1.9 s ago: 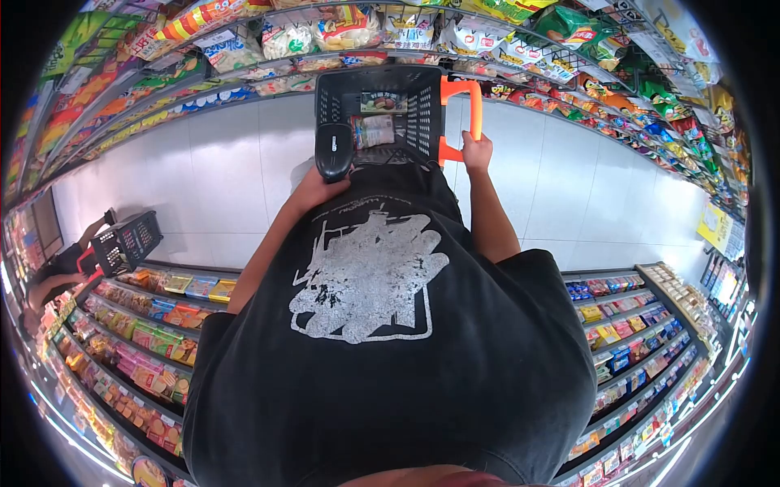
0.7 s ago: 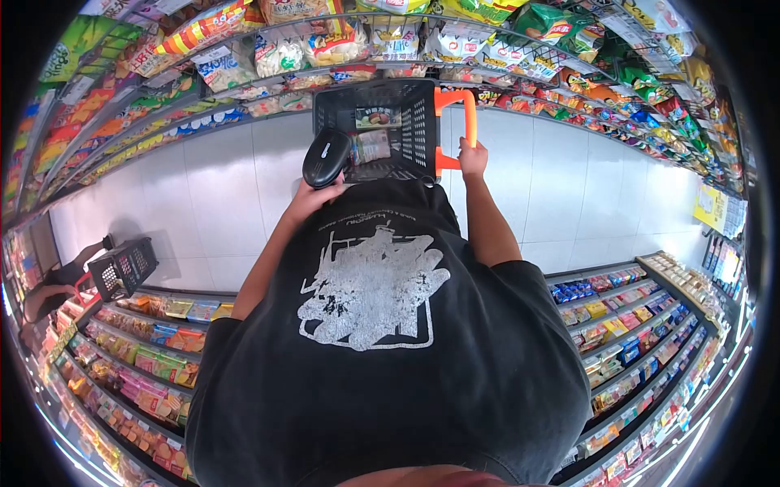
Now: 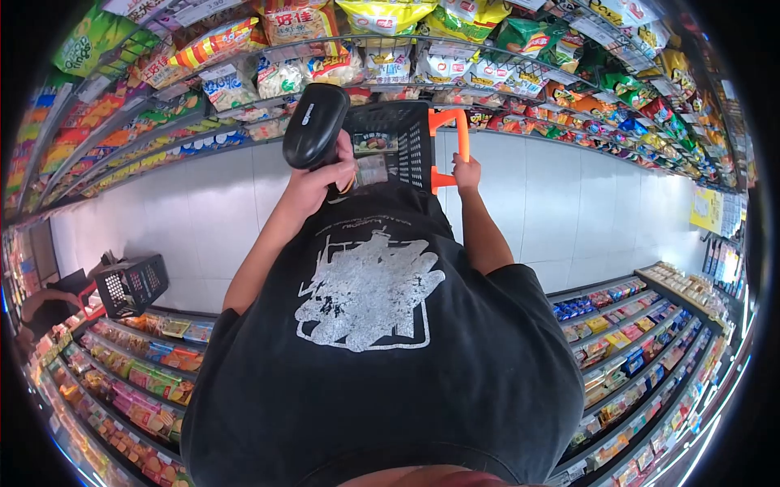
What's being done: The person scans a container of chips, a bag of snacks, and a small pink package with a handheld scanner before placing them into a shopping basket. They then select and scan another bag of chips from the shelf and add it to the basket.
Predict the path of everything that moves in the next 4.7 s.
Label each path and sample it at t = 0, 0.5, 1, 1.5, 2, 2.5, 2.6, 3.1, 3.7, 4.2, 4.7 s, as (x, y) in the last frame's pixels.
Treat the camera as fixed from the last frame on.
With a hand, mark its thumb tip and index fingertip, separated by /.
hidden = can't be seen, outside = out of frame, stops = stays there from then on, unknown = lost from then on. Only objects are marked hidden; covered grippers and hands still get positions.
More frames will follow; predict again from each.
black handheld barcode scanner: (316, 124) (335, 246) (360, 201) (334, 186) (333, 177) (347, 171) (348, 170) (349, 170) (360, 171) stops
black shopping basket with orange handle: (380, 146) (382, 149) (398, 147) stops
left hand: (350, 168)/(348, 151) (379, 282)/(390, 242) (387, 256)/(395, 215) (364, 238)/(372, 210) (365, 234)/(369, 200) (372, 230)/(379, 200) (372, 229)/(381, 202) (374, 227)/(382, 204) (386, 230)/(387, 202) (384, 228)/(394, 202) (386, 226)/(390, 195)
right hand: (456, 154)/(454, 160) (456, 153)/(467, 151) (470, 47)/(480, 46) (482, 46)/(487, 44) (484, 42)/(484, 46) (485, 43)/(484, 44) (484, 47)/(485, 47) (449, 44)/(452, 40) (446, 43)/(450, 38) stops

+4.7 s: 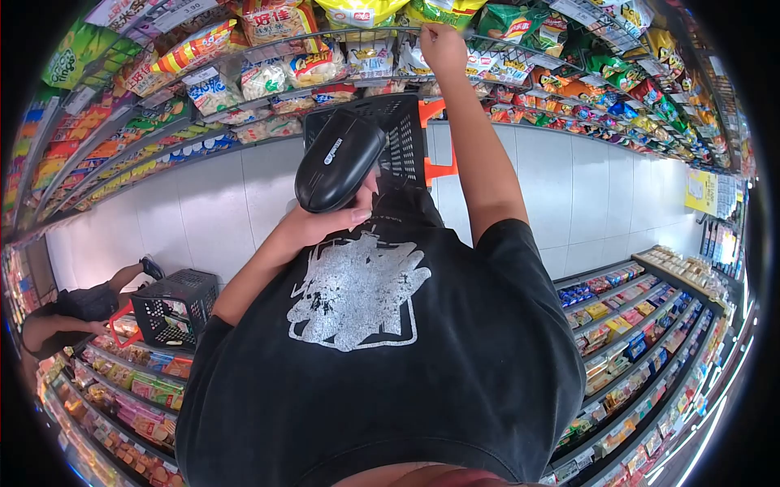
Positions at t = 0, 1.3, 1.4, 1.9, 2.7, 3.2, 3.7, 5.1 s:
black handheld barcode scanner: (339, 159) (312, 153) (310, 155) (318, 171) (261, 193) (232, 219) (238, 241) (440, 248)
black shopping basket with orange handle: (390, 139) (390, 139) (390, 139) (358, 124) (323, 128) (286, 140) (305, 141) (491, 202)
left hand: (368, 217)/(371, 185) (347, 200)/(352, 173) (343, 199)/(348, 174) (336, 203)/(339, 187) (276, 221)/(280, 214) (241, 241)/(243, 240) (246, 267)/(240, 240) (449, 275)/(441, 271)
right hand: (424, 29)/(425, 27) (447, 105)/(456, 93) (464, 115)/(475, 108) (439, 134)/(440, 146) (441, 128)/(435, 148) (441, 128)/(435, 148) (442, 129)/(438, 149) (517, 214)/(512, 220)

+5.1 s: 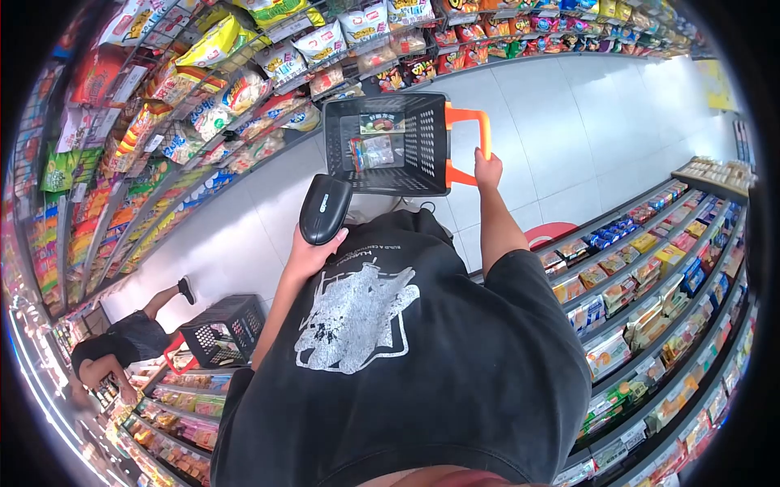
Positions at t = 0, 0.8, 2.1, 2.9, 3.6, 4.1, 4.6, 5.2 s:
black handheld barcode scanner: (325, 208) (359, 199) (367, 119) (376, 61) (430, 48) (432, 83) (399, 75) (375, 86)
black shopping basket with orange handle: (386, 144) (433, 134) (412, 112) (390, 83) (419, 76) (423, 84) (412, 85) (410, 99)
left hand: (345, 233)/(337, 231) (374, 226)/(365, 221) (379, 150)/(376, 135) (385, 83)/(387, 75) (452, 67)/(445, 67) (460, 97)/(446, 97) (426, 91)/(419, 92) (397, 103)/(394, 101)
right hand: (477, 149)/(478, 158) (508, 162)/(503, 168) (494, 129)/(495, 136) (470, 84)/(475, 87) (484, 66)/(488, 70) (490, 65)/(494, 69) (490, 73)/(499, 69) (369, 0)/outside

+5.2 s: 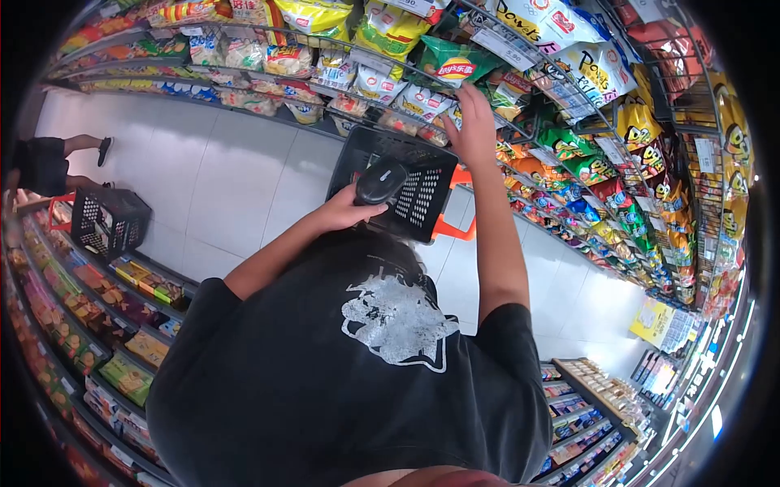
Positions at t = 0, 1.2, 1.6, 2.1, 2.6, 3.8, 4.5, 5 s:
black handheld barcode scanner: (380, 181) (332, 207) (335, 208) (336, 207) (335, 207) (326, 206) (328, 203) (341, 199)
green Lay's chip bag: (453, 65) (441, 58) stops
left hand: (382, 211)/(382, 203) (343, 236)/(341, 222) (342, 237)/(342, 220) (341, 237)/(343, 215) (341, 237)/(344, 217) (334, 234)/(337, 219) (338, 230)/(336, 219) (348, 227)/(349, 216)
right hand: (446, 115)/(460, 90) (433, 60)/(441, 47) (445, 51)/(454, 46) (436, 49)/(441, 41) (437, 49)/(449, 40) (443, 83)/(454, 53) (429, 82)/(436, 52) (433, 59)/(440, 51)

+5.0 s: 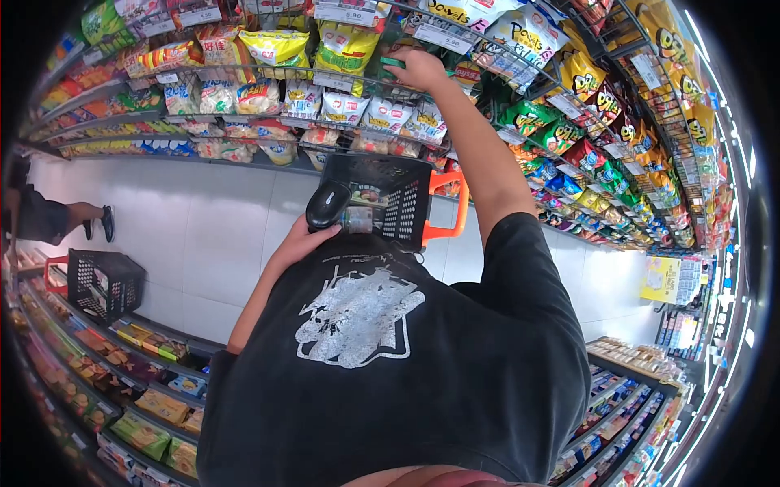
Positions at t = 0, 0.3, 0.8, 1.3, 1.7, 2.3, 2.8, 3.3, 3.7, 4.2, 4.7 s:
black handheld barcode scanner: (327, 205) (329, 203) (335, 204) (354, 199) (349, 189) (412, 172) (453, 186) (415, 200) (332, 221) (342, 191) (398, 204)
black shopping basket with orange handle: (377, 201) (377, 201) (377, 201) (377, 201) (377, 201) (377, 201) (377, 201) (379, 198) (375, 198) (373, 197) (398, 202)
green Lay's chip bag: (395, 63) (395, 61) (413, 74) stops
left hand: (338, 229)/(337, 220) (339, 228)/(339, 217) (345, 228)/(344, 225) (360, 221)/(362, 216) (358, 211)/(361, 204) (418, 196)/(418, 196) (459, 210)/(458, 209) (430, 219)/(423, 215) (350, 238)/(343, 231) (357, 213)/(351, 207) (413, 224)/(407, 218)
right hand: (386, 66)/(391, 58) (388, 68)/(390, 51) (430, 155)/(443, 136) (440, 276)/(435, 278) (425, 295)/(422, 297) (437, 307)/(437, 305) (473, 241)/(469, 241) (453, 199)/(451, 204) (455, 199)/(455, 207) (455, 201)/(457, 208) (479, 208)/(478, 215)

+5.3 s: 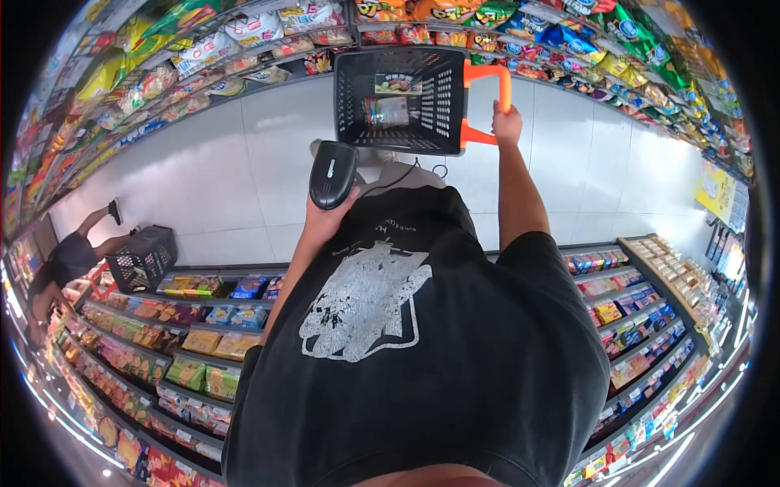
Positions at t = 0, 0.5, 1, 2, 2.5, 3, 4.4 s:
black handheld barcode scanner: (331, 174) (336, 177) (338, 182) (352, 181) (350, 180) (357, 170) (388, 184)
black shopping basket with orange handle: (400, 102) (429, 103) (425, 107) (424, 105) (424, 104) (410, 106) (418, 125)
left hand: (352, 192)/(347, 181) (356, 196)/(352, 185) (363, 200)/(358, 188) (374, 202)/(371, 188) (371, 199)/(366, 188) (376, 189)/(371, 184) (401, 211)/(402, 202)
right hand: (496, 102)/(497, 110) (522, 106)/(523, 112) (514, 106)/(515, 113) (502, 85)/(508, 89) (503, 83)/(510, 88) (492, 84)/(498, 88) (474, 198)/(474, 199)

